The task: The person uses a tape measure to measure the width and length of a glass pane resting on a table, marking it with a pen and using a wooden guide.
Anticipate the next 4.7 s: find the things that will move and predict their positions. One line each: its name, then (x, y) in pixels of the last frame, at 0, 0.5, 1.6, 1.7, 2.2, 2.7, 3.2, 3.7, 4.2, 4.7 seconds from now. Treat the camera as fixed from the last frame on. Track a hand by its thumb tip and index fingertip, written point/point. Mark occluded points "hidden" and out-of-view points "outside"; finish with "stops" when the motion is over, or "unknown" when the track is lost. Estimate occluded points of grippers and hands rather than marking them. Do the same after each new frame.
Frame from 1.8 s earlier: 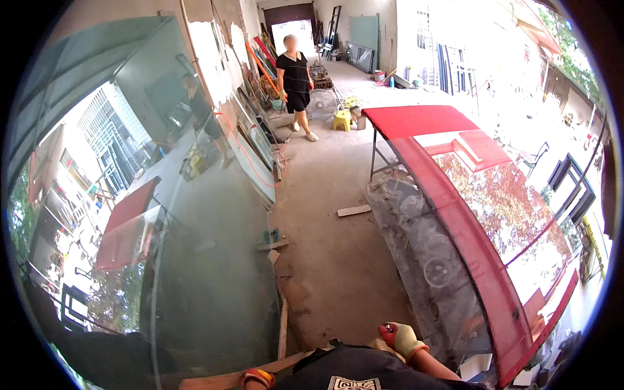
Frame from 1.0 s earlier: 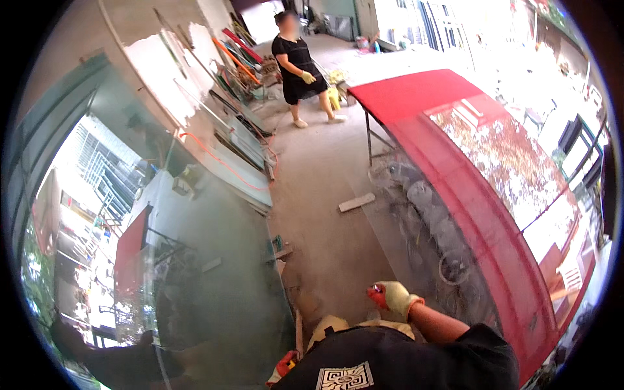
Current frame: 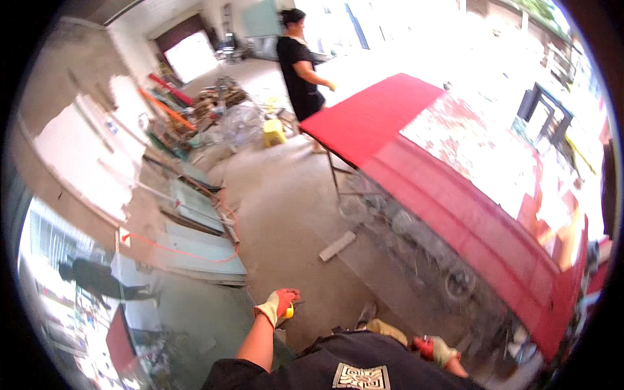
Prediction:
large clear glass pane: (444, 205) (433, 193) (442, 190) (447, 196) (455, 204) (455, 210) (460, 214) (450, 219) (427, 195) (433, 211)
yellow tape measure: (289, 312) (297, 251) (305, 227) (306, 229) (307, 229) (302, 231) (288, 254) (273, 285) (273, 311) (278, 344)
purple marker pen: hidden hidden (414, 351) (409, 357) (411, 356) (410, 359) (407, 370) hidden hidden hidden
left hand: (290, 297)/(295, 294) (303, 233)/(302, 232) (319, 214)/(309, 217) (320, 213)/(308, 219) (320, 212)/(308, 218) (315, 216)/(303, 220) (303, 235)/(289, 238) (287, 265)/(275, 267) (280, 290)/(270, 295) (280, 323)/(267, 323)
right hand: (415, 340)/(411, 346) (418, 328)/(411, 336) (439, 359)/(429, 351) (441, 354)/(431, 346) (443, 354)/(434, 350) (443, 352)/(431, 348) (442, 361)/(431, 361) (443, 371)/(431, 370) (451, 368)/(438, 372) (464, 369)/(452, 375)

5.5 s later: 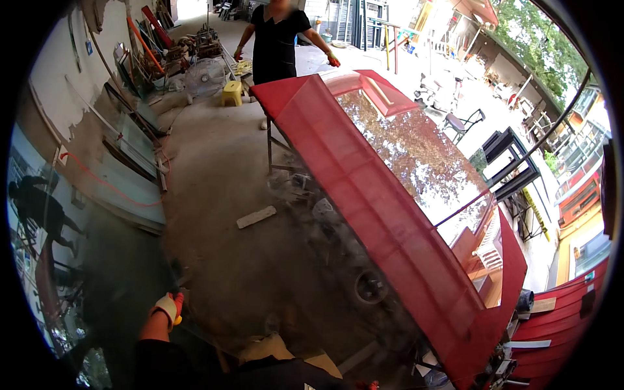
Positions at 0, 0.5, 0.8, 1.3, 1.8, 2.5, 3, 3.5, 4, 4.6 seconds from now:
large clear glass pane: (366, 200) (370, 203) (381, 208) (415, 226) (421, 232) (401, 257) (424, 262) (431, 258) (434, 256) (422, 239)
yellow tape measure: (177, 319) (199, 341) (208, 348) (220, 364) (242, 382) outside outside outside outside hidden
purple marker pen: hidden hidden hidden (412, 371) hidden hidden outside (417, 388) outside hidden
left hand: (179, 297)/(169, 294) (198, 316)/(185, 316) (208, 324)/(194, 324) (220, 340)/(208, 346) (248, 370)/(232, 369) (282, 385)/(269, 384) outside outside (421, 389)/outside outside
right hand: (375, 378)/(367, 385) (396, 363)/(386, 367) (403, 354)/(390, 361) (424, 341)/(412, 349) (423, 342)/(415, 348) (380, 380)/(372, 387) (384, 375)/(377, 382) (431, 364)/(422, 370) (432, 380)/(424, 386) (431, 369)/(426, 371)

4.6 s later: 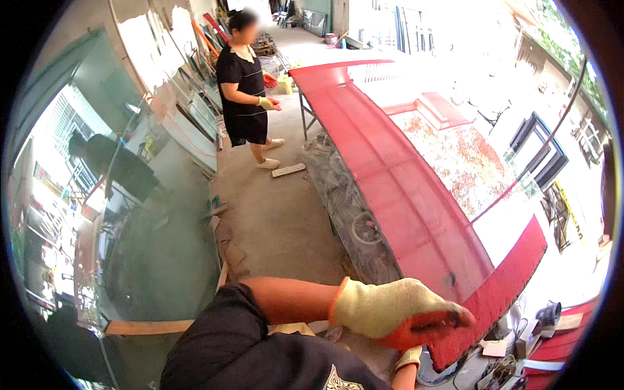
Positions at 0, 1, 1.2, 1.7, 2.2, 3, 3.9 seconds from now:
large clear glass pane: (405, 166) (404, 170) (411, 170) (406, 163) (407, 168) (423, 195) (469, 244)
yellow tape measure: hidden hidden hidden (292, 296) (285, 300) (268, 288) (394, 325)
left hand: (443, 333)/(467, 320) outside outside/(303, 388) (312, 276)/(323, 273) (299, 275)/(306, 279) (280, 270)/(284, 275) (380, 319)/(384, 318)
right hand: (411, 332)/(406, 336) (406, 323)/(402, 330) (405, 324)/(399, 332) (409, 322)/(405, 328) (408, 323)/(406, 329) (391, 322)/(393, 326) (398, 324)/(394, 324)

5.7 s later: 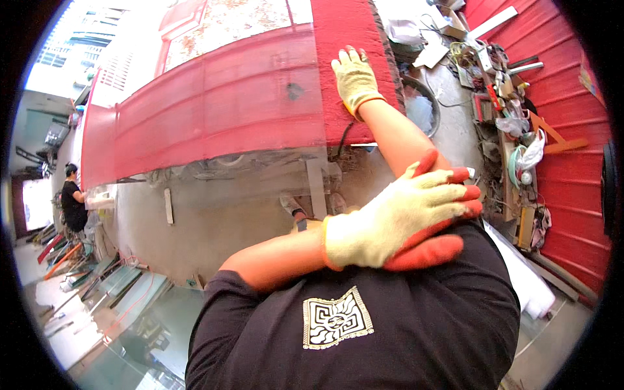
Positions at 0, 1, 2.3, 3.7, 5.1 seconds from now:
left hand: (431, 234)/(464, 192) (411, 172)/(436, 154) unknown
right hand: (338, 69)/(335, 61) (305, 89)/(300, 72) (344, 131)/(341, 115) (343, 131)/(340, 119) (344, 142)/(349, 111)

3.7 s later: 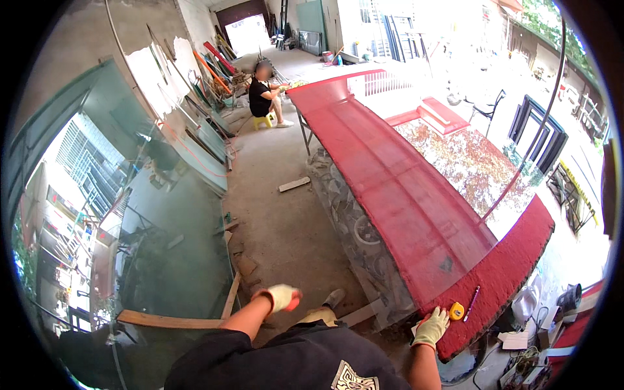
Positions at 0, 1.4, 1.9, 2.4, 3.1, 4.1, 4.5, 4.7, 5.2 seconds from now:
yellow tape measure: (456, 311) (456, 311) (456, 311) (456, 311) hidden (461, 294) (448, 284) (396, 303) (373, 313)
left hand: (294, 303)/(298, 296) (273, 297)/(275, 297) (290, 329)/(291, 325) (282, 337)/(283, 335) (286, 335)/(287, 332) (303, 332)/(305, 328) (346, 316)/(353, 306) (370, 312)/(376, 295) (368, 312)/(366, 309)
right hand: (431, 315)/(439, 308) (421, 321)/(447, 311) (420, 318)/(440, 307) (421, 317)/(439, 307) (439, 313)/(455, 298) (462, 296)/(472, 282) (465, 283)/(451, 275) (415, 293)/(392, 289) (380, 303)/(372, 297)

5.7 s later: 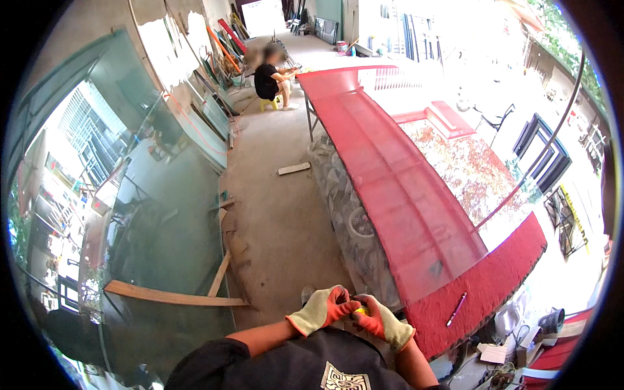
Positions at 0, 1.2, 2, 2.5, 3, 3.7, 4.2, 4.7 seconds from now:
yellow tape measure: (359, 310) (389, 331) (392, 307) (383, 309) (373, 300) (371, 281) (389, 293) (406, 326)
left hand: (358, 305)/(344, 304) (354, 276)/(361, 274) (323, 160)/(327, 166) (324, 157)/(326, 165) (332, 186)/(335, 190) (340, 196)/(342, 198) (334, 204)/(337, 208) (293, 274)/(290, 279)
right hand: (354, 314)/(354, 301) (381, 326)/(379, 329) (397, 320)/(390, 323) (386, 322)/(381, 325) (375, 294)/(370, 300) (371, 271)/(367, 277) (388, 281)/(387, 288) (404, 318)/(408, 323)

